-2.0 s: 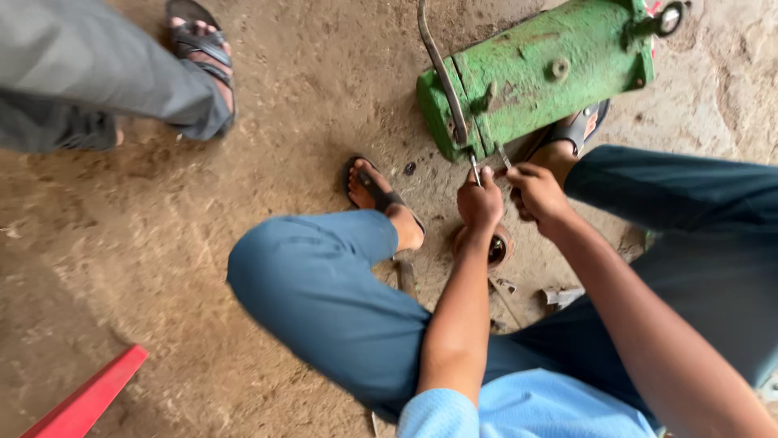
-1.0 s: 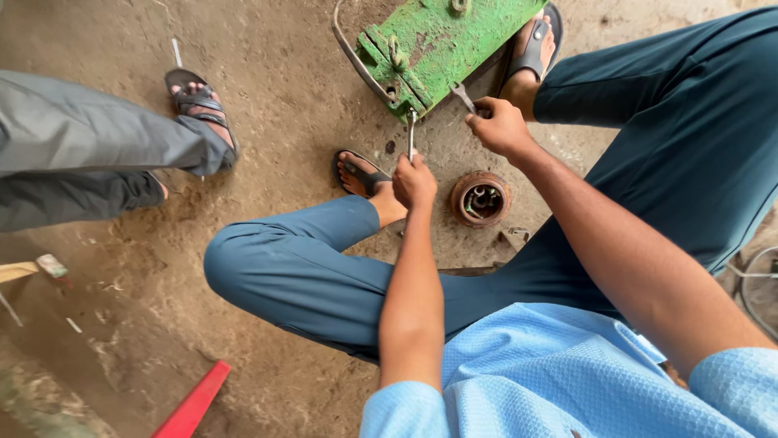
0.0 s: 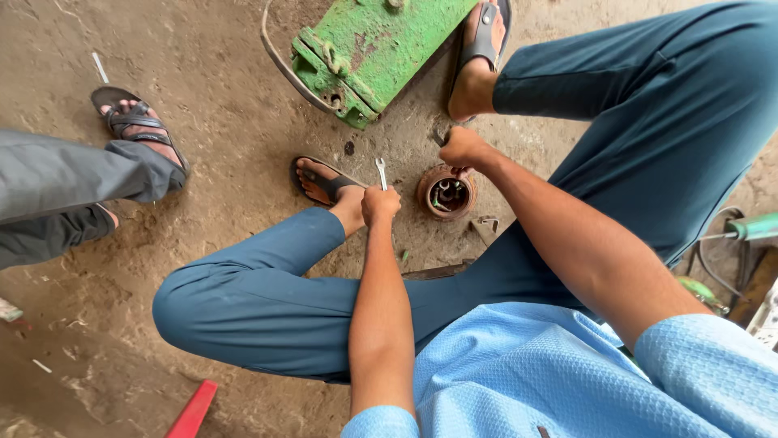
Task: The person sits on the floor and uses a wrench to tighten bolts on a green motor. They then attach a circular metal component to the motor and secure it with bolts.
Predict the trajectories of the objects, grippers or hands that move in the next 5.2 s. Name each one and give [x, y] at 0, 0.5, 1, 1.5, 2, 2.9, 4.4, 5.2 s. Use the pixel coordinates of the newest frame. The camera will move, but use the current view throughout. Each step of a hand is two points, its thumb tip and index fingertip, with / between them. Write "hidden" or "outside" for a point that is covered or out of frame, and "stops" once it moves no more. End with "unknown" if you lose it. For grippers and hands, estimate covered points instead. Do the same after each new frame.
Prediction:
dark steel wrench: [440, 137] [428, 153] [359, 169] stops
long metal bolt: hidden hidden hidden hidden hidden hidden [354, 142] [325, 169]
small metal nut: hidden hidden hidden hidden hidden hidden [334, 158] [305, 195]
left hand: [392, 189]/[392, 194] [396, 196]/[392, 196] [392, 202]/[387, 203] [406, 221]/[404, 224] [405, 208]/[405, 203] [402, 205]/[404, 205] [350, 159]/[335, 155] [315, 195]/[307, 198]
right hand: [450, 154]/[453, 159] [436, 153]/[431, 146] [425, 167]/[421, 165] [458, 213]/[443, 210] [454, 220]/[431, 219] [441, 227]/[442, 221] [361, 131]/[361, 132] [326, 119]/[339, 151]

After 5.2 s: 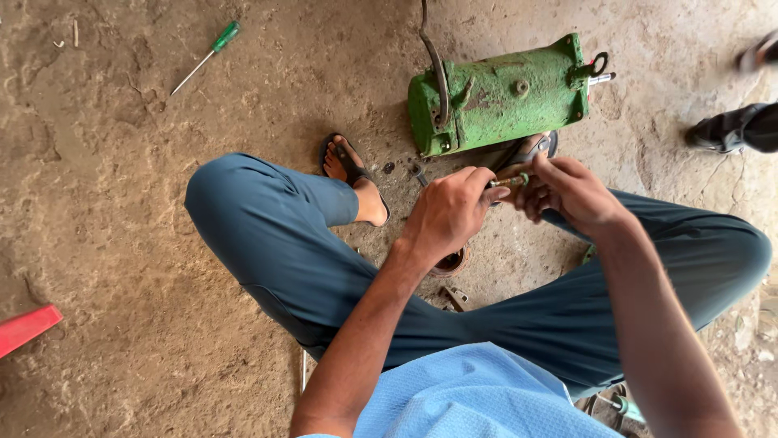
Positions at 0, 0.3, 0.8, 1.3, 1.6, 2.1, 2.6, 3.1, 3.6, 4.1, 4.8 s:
long metal bolt: [508, 181] [500, 182] [502, 157] [489, 55] [463, 92] [434, 116] [442, 120] [435, 130] hidden hidden hidden
small metal nut: [491, 184] [481, 184] [444, 156] [362, 91] [402, 123] [410, 125] [408, 124] [407, 125] [407, 126] [410, 123] [403, 132]
left hand: [503, 190]/[485, 186] [495, 190]/[476, 188] [453, 157]/[451, 152] [370, 81]/[366, 91] [403, 117]/[399, 121] [408, 128]/[407, 129] [409, 125]/[408, 127] [407, 125]/[405, 126] [408, 126]/[405, 127] [408, 124]/[407, 127] [399, 132]/[405, 130]
right hand: [536, 158]/[511, 180] [524, 186]/[519, 176] [521, 157]/[517, 146] [498, 46]/[499, 44] [462, 92]/[460, 97] [444, 111]/[437, 121] [444, 121]/[441, 127] [444, 124]/[447, 129] [442, 123]/[440, 131] [435, 122]/[433, 128] [437, 132]/[441, 136]

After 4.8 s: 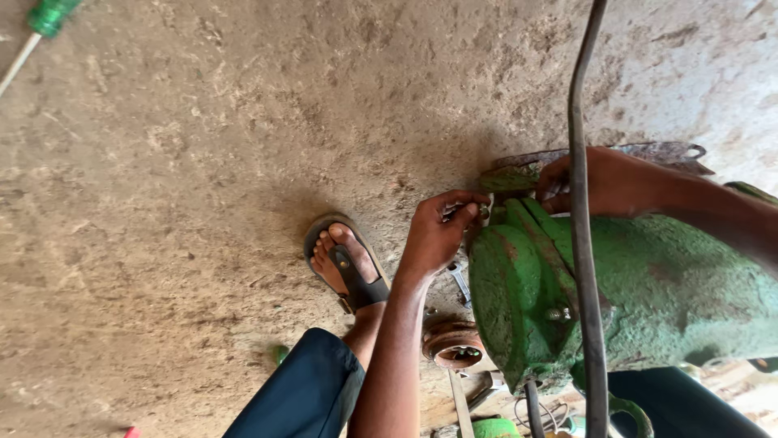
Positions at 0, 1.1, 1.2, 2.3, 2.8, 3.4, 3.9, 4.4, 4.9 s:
left hand: [476, 206]/[488, 198] [489, 217]/[490, 204] [489, 217]/[494, 202] [487, 220]/[490, 202] [488, 221]/[487, 205] [488, 221]/[485, 207] [480, 213]/[478, 206] [473, 203]/[471, 198] [477, 218]/[469, 206]
right hand: [545, 213]/[547, 202] [540, 217]/[532, 199] [540, 217]/[535, 201] [538, 214]/[534, 198] [534, 213]/[530, 198] [536, 214]/[532, 201] stops

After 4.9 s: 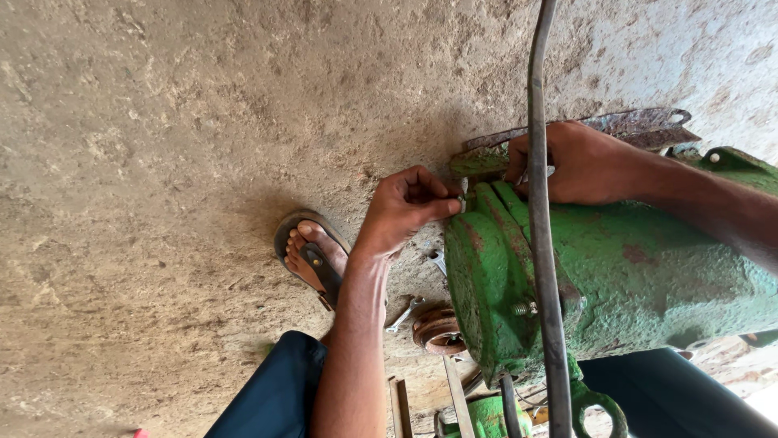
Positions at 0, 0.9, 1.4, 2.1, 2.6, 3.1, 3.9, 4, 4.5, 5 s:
left hand: [456, 205]/[447, 193] [460, 198]/[459, 186] [460, 205]/[455, 189] [461, 200]/[455, 184] [464, 203]/[455, 187] [464, 202]/[458, 184] [468, 205]/[464, 192] [469, 207]/[465, 191] [467, 192]/[460, 196] [471, 194]/[460, 198]

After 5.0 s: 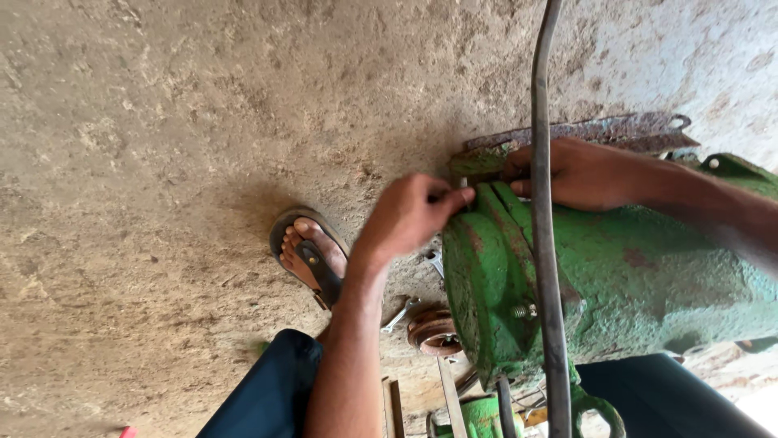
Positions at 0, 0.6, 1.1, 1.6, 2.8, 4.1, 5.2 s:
left hand: [469, 192]/[457, 196] [479, 190]/[467, 180] [464, 185]/[455, 190] [468, 191]/[453, 197] [469, 191]/[455, 197] stops

